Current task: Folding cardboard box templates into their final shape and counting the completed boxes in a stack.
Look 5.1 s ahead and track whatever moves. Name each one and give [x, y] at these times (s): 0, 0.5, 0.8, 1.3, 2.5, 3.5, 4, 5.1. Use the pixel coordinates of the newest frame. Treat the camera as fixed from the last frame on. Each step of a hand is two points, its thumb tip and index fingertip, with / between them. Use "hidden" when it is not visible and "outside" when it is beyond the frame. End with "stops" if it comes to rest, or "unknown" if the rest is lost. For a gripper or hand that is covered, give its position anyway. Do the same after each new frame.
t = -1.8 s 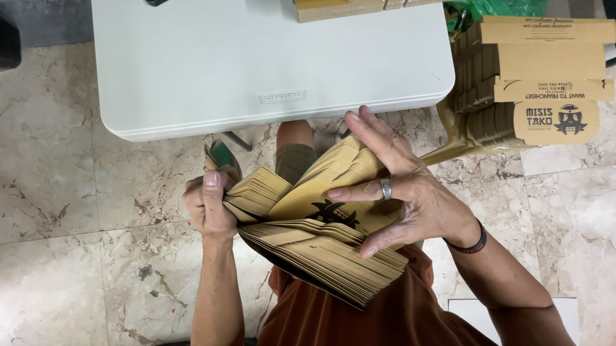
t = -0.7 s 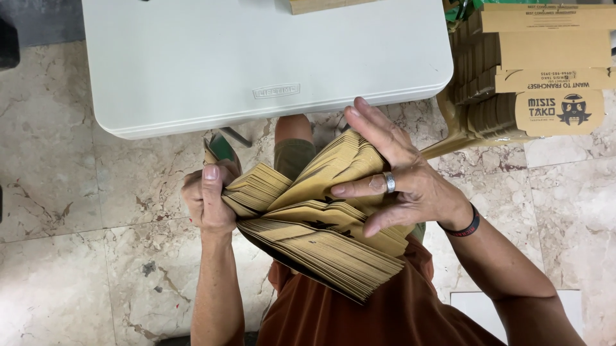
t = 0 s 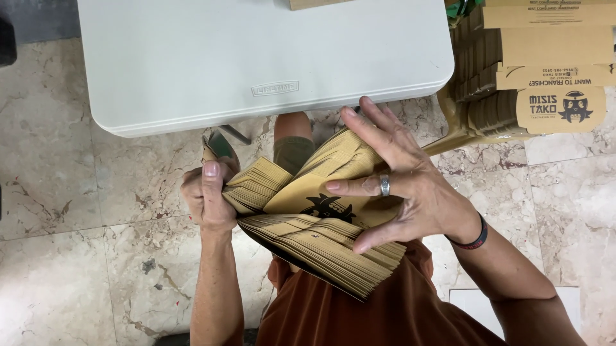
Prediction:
bundle of flat brown cardboard box templates: [313, 210] [312, 209] [313, 208] [315, 209] [318, 207] [310, 200] [295, 194] [294, 200]
left hand: [214, 167]/[221, 204] [212, 169]/[219, 205] [214, 168]/[222, 205] [216, 167]/[221, 204] [222, 167]/[224, 202] [228, 155]/[232, 187] [214, 156]/[216, 192] [205, 167]/[209, 206]
right hand: [354, 251]/[332, 190] [355, 246]/[332, 186] [358, 245]/[333, 185] [359, 238]/[334, 185] [359, 241]/[335, 187] [354, 243]/[330, 180] [335, 225]/[311, 173] [336, 230]/[309, 181]

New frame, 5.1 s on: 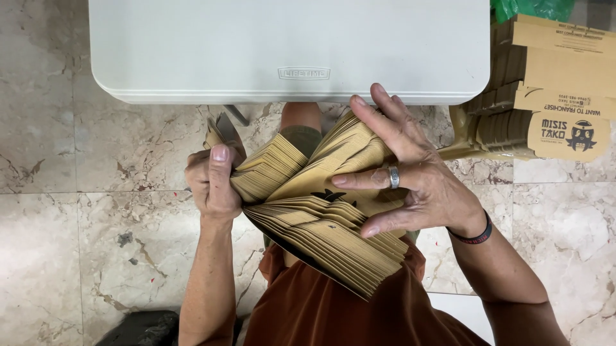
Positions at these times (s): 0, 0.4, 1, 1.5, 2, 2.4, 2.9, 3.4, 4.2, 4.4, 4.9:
bundle of flat brown cardboard box templates: [316, 197] [317, 198] [316, 201] [321, 202] [323, 193] [324, 195] [328, 198] stops
left hand: [224, 149]/[220, 191] [227, 148]/[225, 189] [229, 150]/[220, 190] [231, 153]/[224, 192] [237, 146]/[232, 182] [235, 149]/[232, 183] [238, 149]/[232, 187] [235, 154]/[231, 191] [238, 151]/[230, 191] stops
right hand: [357, 233]/[337, 180] [359, 208]/[329, 188] [358, 249]/[336, 187] [360, 243]/[339, 188] [368, 225]/[339, 179] [359, 237]/[341, 177] [364, 237]/[344, 181] [365, 239]/[343, 183] [364, 238]/[343, 184] [359, 204]/[347, 164] [357, 260]/[339, 187]

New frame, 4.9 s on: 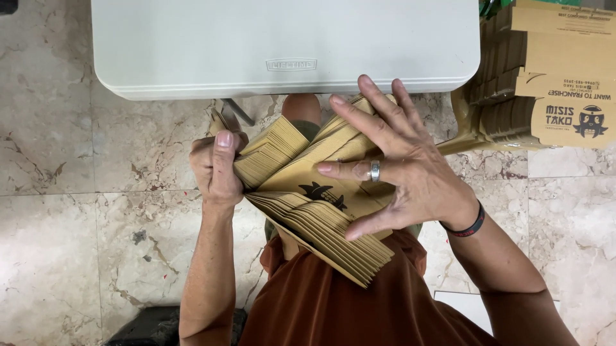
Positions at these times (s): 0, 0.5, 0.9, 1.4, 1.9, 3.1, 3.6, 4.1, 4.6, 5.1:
right hand: [342, 242]/[320, 168] [347, 235]/[322, 173] [348, 234]/[322, 174] [342, 213]/[325, 174] [340, 191]/[319, 177] [342, 232]/[321, 177] [343, 231]/[321, 178] [345, 231]/[324, 178] [344, 225]/[324, 178] [338, 189]/[317, 173]

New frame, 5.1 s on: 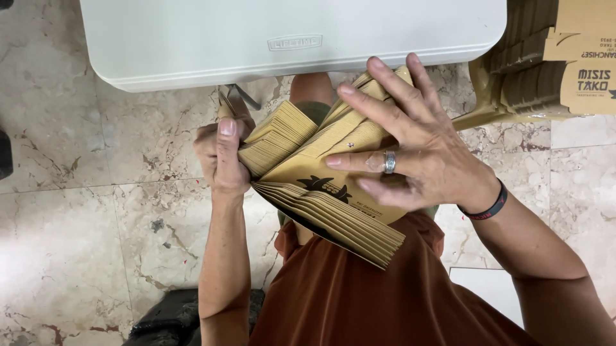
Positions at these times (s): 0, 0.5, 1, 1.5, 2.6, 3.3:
right hand: [351, 175]/[328, 160] [351, 223]/[327, 161] [355, 188]/[323, 174] [347, 239]/[322, 174] [349, 221]/[329, 179] [363, 241]/[321, 187]

